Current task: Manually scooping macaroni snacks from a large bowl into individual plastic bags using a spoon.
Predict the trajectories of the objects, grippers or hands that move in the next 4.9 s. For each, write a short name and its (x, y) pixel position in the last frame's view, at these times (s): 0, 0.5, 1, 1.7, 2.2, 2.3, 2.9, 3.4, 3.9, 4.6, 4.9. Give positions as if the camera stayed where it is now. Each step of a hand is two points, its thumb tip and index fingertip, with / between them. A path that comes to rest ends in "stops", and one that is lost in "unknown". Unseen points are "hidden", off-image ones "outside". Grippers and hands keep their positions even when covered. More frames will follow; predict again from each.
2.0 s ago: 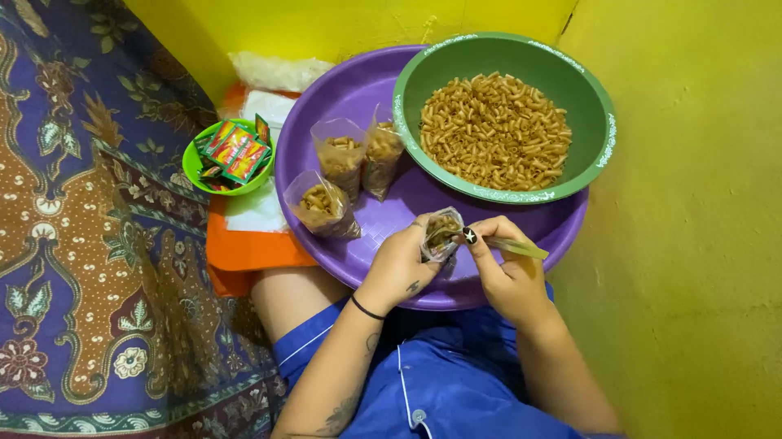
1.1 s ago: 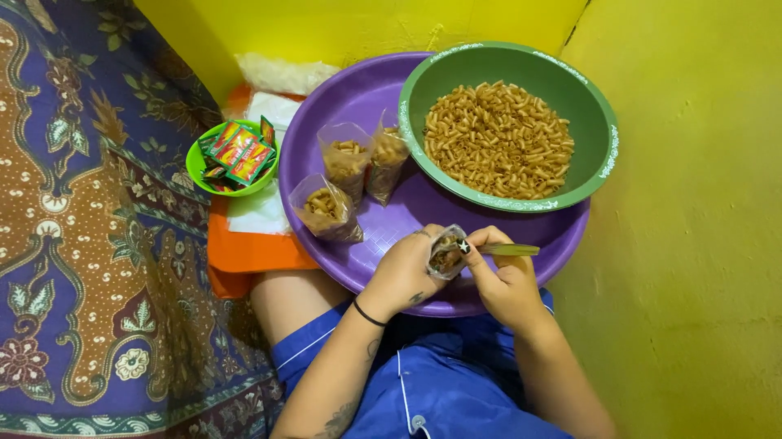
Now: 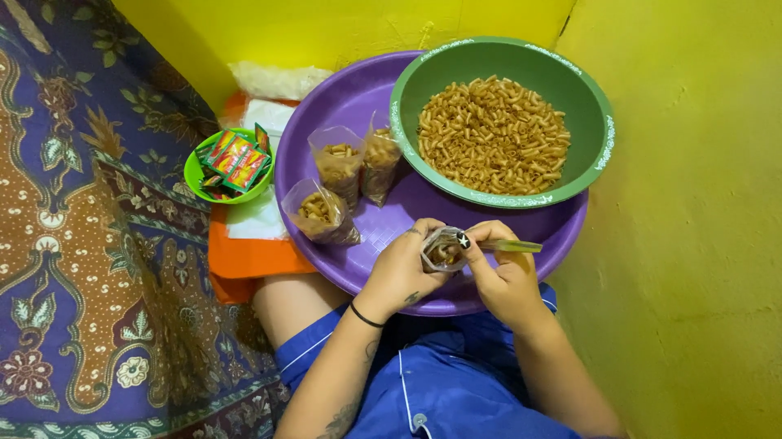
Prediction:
metal spoon: (486, 245) (494, 244) (491, 246) (481, 251) (482, 249) (483, 249) (483, 247) (564, 124) (523, 139) (555, 130) (547, 141)
right hand: (461, 242)/(460, 255) (468, 241)/(468, 253) (465, 242)/(465, 251) (454, 250)/(457, 261) (452, 250)/(452, 261) (455, 247)/(457, 259) (457, 244)/(460, 255) (577, 113)/(565, 113) (526, 144)/(519, 137) (560, 137)/(555, 133) (550, 146)/(543, 144)

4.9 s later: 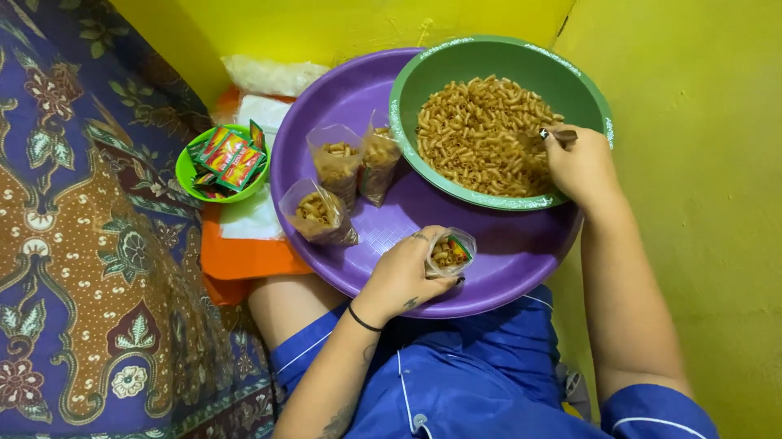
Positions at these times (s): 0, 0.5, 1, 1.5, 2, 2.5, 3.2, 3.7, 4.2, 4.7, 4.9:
metal spoon: (547, 137) (514, 95) (470, 144) (586, 103) (552, 140) (536, 142) (549, 142) (538, 137) (529, 140) (540, 141) (528, 171)
left hand: (455, 283)/(445, 235) (458, 287)/(449, 239) (458, 285)/(449, 237) (451, 284)/(448, 236) (450, 283)/(446, 238) (453, 284)/(445, 236) (458, 284)/(448, 237) (468, 304)/(428, 207) (468, 310)/(392, 192) (463, 301)/(415, 196) (456, 291)/(416, 204)
right hand: (551, 141)/(543, 140) (520, 100)/(512, 96) (486, 149)/(474, 143) (601, 112)/(590, 97) (561, 139)/(552, 150) (552, 125)/(542, 131) (567, 123)/(555, 131) (540, 142)/(538, 137) (533, 136)/(521, 138) (561, 129)/(545, 132) (549, 154)/(533, 159)

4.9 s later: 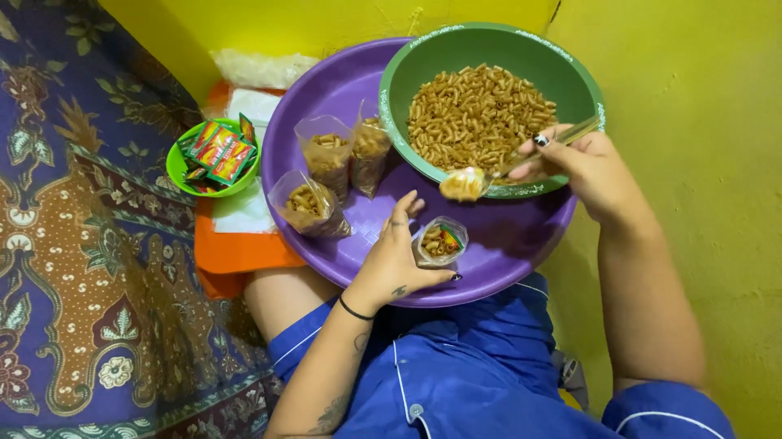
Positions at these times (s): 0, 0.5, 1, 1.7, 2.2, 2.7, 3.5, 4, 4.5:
metal spoon: (522, 159) (481, 210) (538, 224) (532, 247) (513, 218) (480, 250) (495, 243) (480, 241) (480, 251)
left hand: (450, 280)/(411, 194) (451, 266)/(430, 215) (447, 272)/(432, 215) (435, 280)/(409, 199) (421, 232)/(423, 210) (418, 227)/(412, 213) (409, 229)/(435, 217) (415, 226)/(432, 220) (405, 259)/(426, 225)
right hand: (542, 141)/(527, 146) (493, 216)/(479, 215) (551, 221)/(538, 219) (545, 224)/(531, 239) (543, 200)/(528, 215) (474, 252)/(472, 256) (493, 240)/(489, 254) (470, 243)/(474, 258) (478, 259)/(474, 256)

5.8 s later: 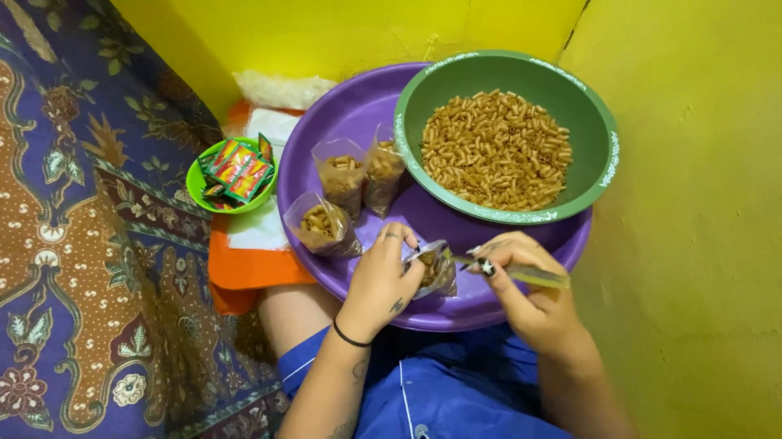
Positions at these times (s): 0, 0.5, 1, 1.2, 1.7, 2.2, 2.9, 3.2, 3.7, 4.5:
metal spoon: (491, 266) (484, 267) (492, 266) (479, 273) (487, 261) (477, 275) (554, 191) (518, 132) (487, 156) (495, 157)
left hand: (413, 263)/(412, 247) (409, 266)/(433, 254) (429, 256)/(433, 244) (413, 247)/(423, 240) (415, 264)/(432, 244) (408, 246)/(411, 238) (411, 248)/(402, 232) (442, 287)/(404, 218) (426, 284)/(415, 227) (433, 291)/(415, 226)
right hand: (482, 262)/(481, 279) (482, 266)/(486, 278) (482, 265)/(479, 279) (479, 284)/(478, 279) (480, 261)/(476, 272) (467, 278)/(470, 287) (564, 186)/(540, 185) (528, 125)/(519, 131) (501, 142)/(486, 149) (505, 144)/(491, 155)

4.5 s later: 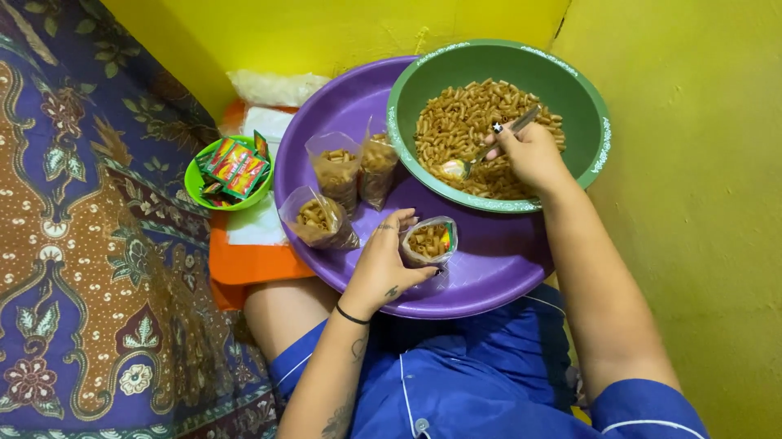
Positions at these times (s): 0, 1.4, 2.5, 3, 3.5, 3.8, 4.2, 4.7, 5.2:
metal spoon: (491, 144) (440, 243) (435, 251) (433, 256) (452, 258) (444, 262) (444, 265) (443, 276) (511, 242)
left hand: (432, 277)/(413, 214) (424, 268)/(413, 220) (424, 271)/(425, 228) (427, 269)/(426, 228) (432, 266)/(425, 227) (430, 261)/(421, 228) (428, 265)/(425, 234) (429, 264)/(424, 228) (412, 241)/(409, 239)
right hand: (501, 130)/(488, 142) (444, 238)/(435, 234) (438, 254)/(433, 247) (428, 265)/(418, 255) (442, 259)/(437, 246) (438, 271)/(428, 256) (439, 275)/(425, 262) (430, 279)/(419, 264) (515, 249)/(488, 237)

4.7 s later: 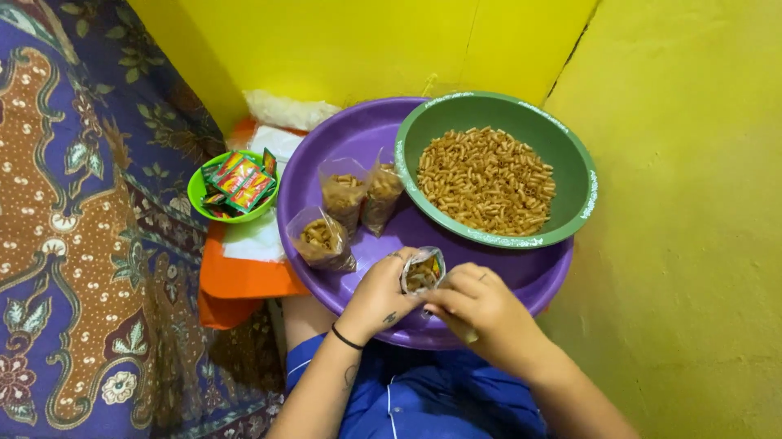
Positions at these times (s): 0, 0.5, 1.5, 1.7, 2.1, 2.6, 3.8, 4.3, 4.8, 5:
metal spoon: (444, 310) (509, 283) (479, 244) (471, 279) (478, 272) (520, 165) (493, 190) (510, 185) (483, 207) (482, 208)
left hand: (427, 297)/(424, 261) (413, 273)/(410, 270) (400, 271)/(403, 260) (404, 271)/(403, 260) (427, 291)/(414, 277) (421, 311)/(407, 238) (432, 317)/(412, 237) (432, 319)/(409, 234) (432, 318)/(409, 241) (431, 316)/(407, 243)
right hand: (431, 312)/(422, 297) (512, 290)/(488, 276) (462, 259)/(461, 243) (459, 294)/(447, 265) (478, 285)/(464, 277) (540, 160)/(546, 153) (517, 174)/(507, 180) (547, 160)/(539, 165) (516, 177)/(508, 187) (516, 181)/(507, 189)

